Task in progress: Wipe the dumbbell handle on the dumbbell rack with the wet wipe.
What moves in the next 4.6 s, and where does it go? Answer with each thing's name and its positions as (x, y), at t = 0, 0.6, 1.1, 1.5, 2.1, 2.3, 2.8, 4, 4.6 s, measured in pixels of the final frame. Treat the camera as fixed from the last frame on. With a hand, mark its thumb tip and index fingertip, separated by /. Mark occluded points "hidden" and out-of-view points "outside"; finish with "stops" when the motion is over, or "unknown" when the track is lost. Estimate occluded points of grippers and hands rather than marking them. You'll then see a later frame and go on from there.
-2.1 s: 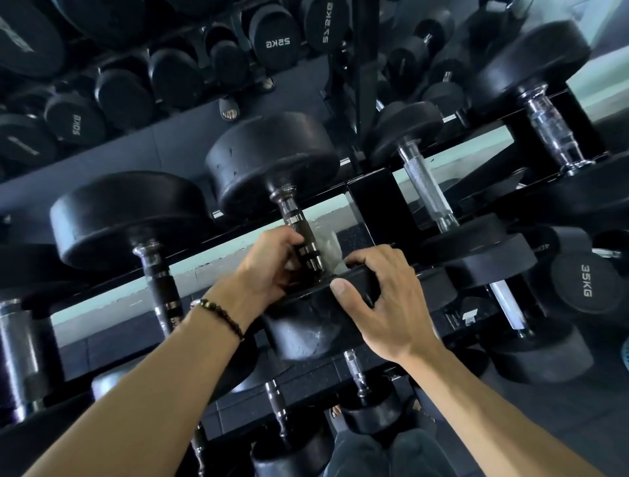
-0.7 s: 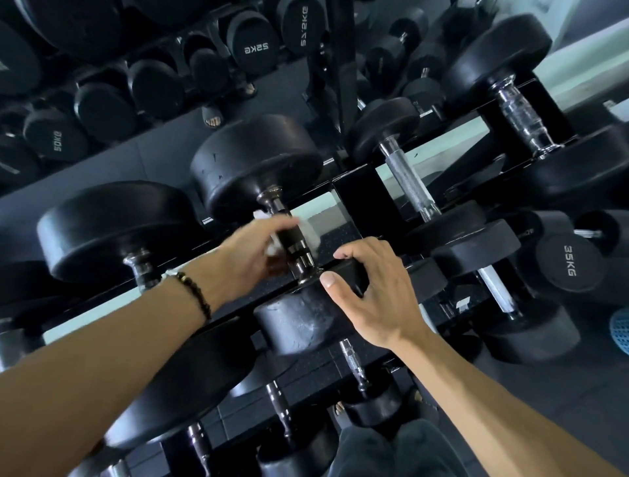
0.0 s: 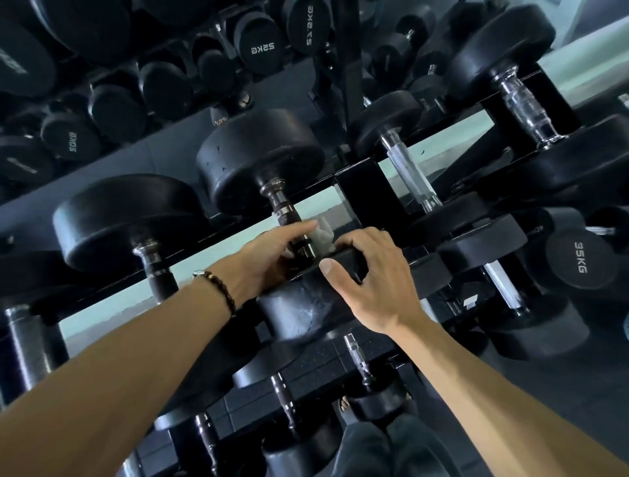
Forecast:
white wet wipe: (318, 237) (204, 284) (102, 337) (82, 331) (157, 272) (142, 267) (156, 280) (157, 286) (161, 280)
left hand: (319, 227)/(330, 239) (196, 307)/(219, 285) (100, 349)/(96, 351) (69, 334)/(78, 322) (113, 327)/(132, 321) (107, 339)/(140, 324) (110, 338)/(141, 326) (105, 346)/(131, 329) (116, 346)/(135, 338)
right hand: (324, 257)/(333, 252) (249, 267)/(241, 221) (147, 337)/(124, 326) (100, 334)/(81, 307) (170, 266)/(172, 270) (142, 259)/(136, 260) (186, 281)/(154, 284) (179, 274)/(150, 286) (161, 267)/(141, 283)

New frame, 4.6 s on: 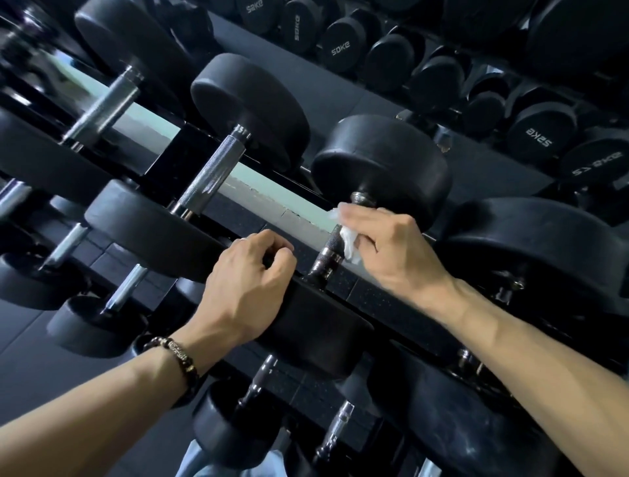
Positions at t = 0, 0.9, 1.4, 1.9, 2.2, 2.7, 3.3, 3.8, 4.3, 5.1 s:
white wet wipe: (347, 236) (336, 253) (353, 232) (344, 221) (348, 218) (339, 238) (330, 249) (330, 252) (369, 236) (357, 233)
right hand: (361, 230)/(332, 220) (334, 248)/(325, 238) (310, 267)/(321, 279) (353, 218)/(346, 213) (351, 222)/(338, 204) (343, 261)/(320, 250) (325, 260)/(321, 270) (329, 248)/(324, 258) (382, 217)/(378, 214) (375, 228)/(365, 253)

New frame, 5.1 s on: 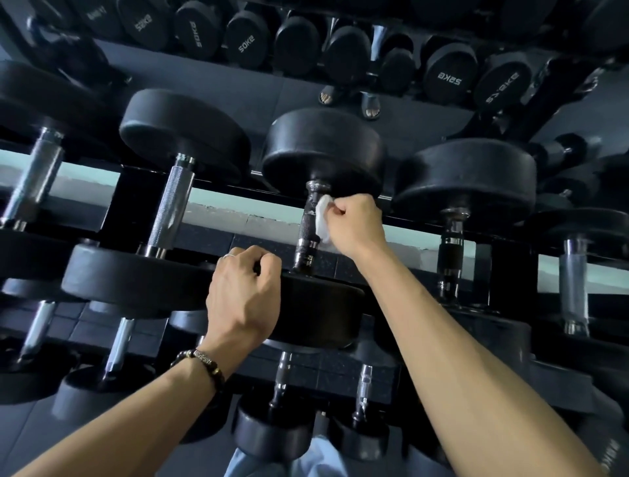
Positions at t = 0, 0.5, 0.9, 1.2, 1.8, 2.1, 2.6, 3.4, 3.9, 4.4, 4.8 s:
white wet wipe: (323, 217) (320, 238) (319, 261) (318, 257) (309, 260) (320, 244) (310, 259) (329, 220) (323, 237) (317, 238) (313, 227)
right hand: (337, 207)/(336, 232) (320, 221)/(332, 253) (309, 254)/(340, 271) (305, 256)/(323, 256) (304, 264)/(323, 266) (312, 241)/(332, 251) (302, 265)/(325, 268) (322, 209)/(315, 214) (320, 227)/(316, 230) (328, 228)/(314, 225) (330, 227)/(315, 221)

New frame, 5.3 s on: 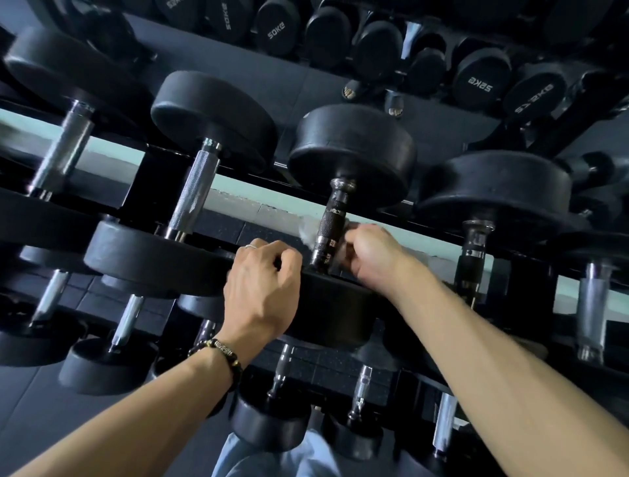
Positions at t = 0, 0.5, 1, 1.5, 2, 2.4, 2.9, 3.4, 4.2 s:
white wet wipe: (324, 236) (332, 251) (357, 248) (325, 235) (284, 219) (315, 208) (321, 206) (321, 208) (328, 206)
left hand: (286, 251)/(295, 266) (286, 251)/(296, 266) (287, 251)/(301, 261) (319, 229)/(320, 220) (282, 215)/(283, 207) (316, 218)/(315, 225) (329, 207)/(322, 220) (328, 203)/(320, 219) (345, 186)/(334, 203)
right hand: (346, 245)/(332, 234) (351, 241)/(337, 236) (354, 234)/(356, 251) (314, 240)/(324, 218) (337, 249)/(341, 225) (340, 258)/(344, 246) (343, 261)/(333, 260) (338, 259)/(334, 256) (341, 258)/(333, 266)

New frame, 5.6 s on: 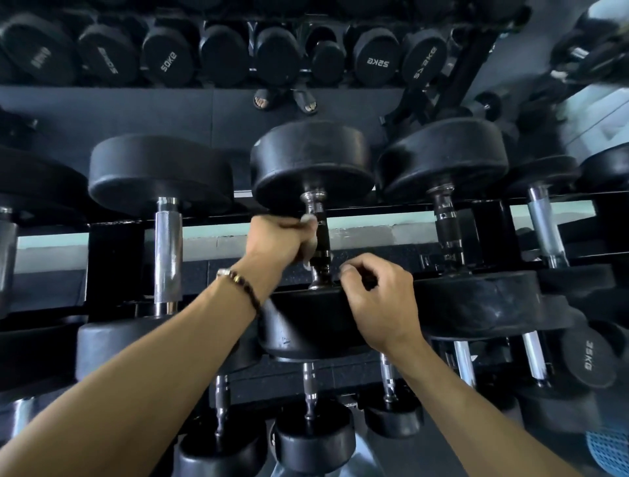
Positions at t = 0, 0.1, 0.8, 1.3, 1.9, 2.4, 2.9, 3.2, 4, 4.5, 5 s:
white wet wipe: (309, 236) (310, 240) (309, 260) (301, 223) (318, 262) (326, 228) (309, 259) (307, 251) (308, 224) (309, 231) (313, 252)
left hand: (317, 220)/(313, 239) (317, 225)/(312, 244) (302, 241)/(308, 245) (292, 219)/(294, 215) (303, 226)/(324, 248) (303, 202)/(312, 206) (313, 267)/(314, 268) (306, 253)/(312, 254) (316, 227)/(309, 221) (315, 228)/(310, 229) (310, 243)/(309, 249)

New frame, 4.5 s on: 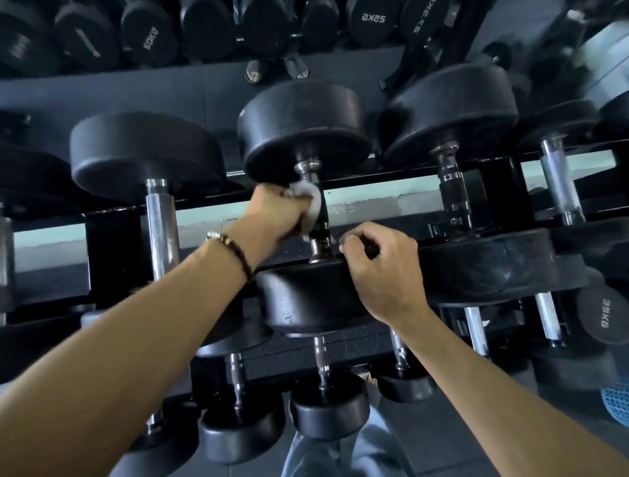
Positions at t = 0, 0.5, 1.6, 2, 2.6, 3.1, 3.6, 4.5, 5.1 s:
white wet wipe: (307, 205) (312, 227) (314, 204) (310, 205) (300, 240) (248, 279) (129, 312) (91, 304) (190, 189)
left hand: (312, 201)/(307, 203) (308, 218)/(307, 223) (310, 203)/(304, 202) (320, 195)/(306, 193) (301, 236)/(306, 248) (258, 273)/(244, 262) (92, 288)/(117, 281) (60, 280)/(77, 271) (113, 273)/(126, 274)
right hand: (350, 237)/(339, 253) (348, 237)/(337, 252) (350, 237)/(338, 255) (348, 236)/(340, 257) (349, 239)/(338, 259) (247, 302)/(251, 235) (130, 293)/(108, 293) (80, 304)/(68, 269) (198, 203)/(192, 194)

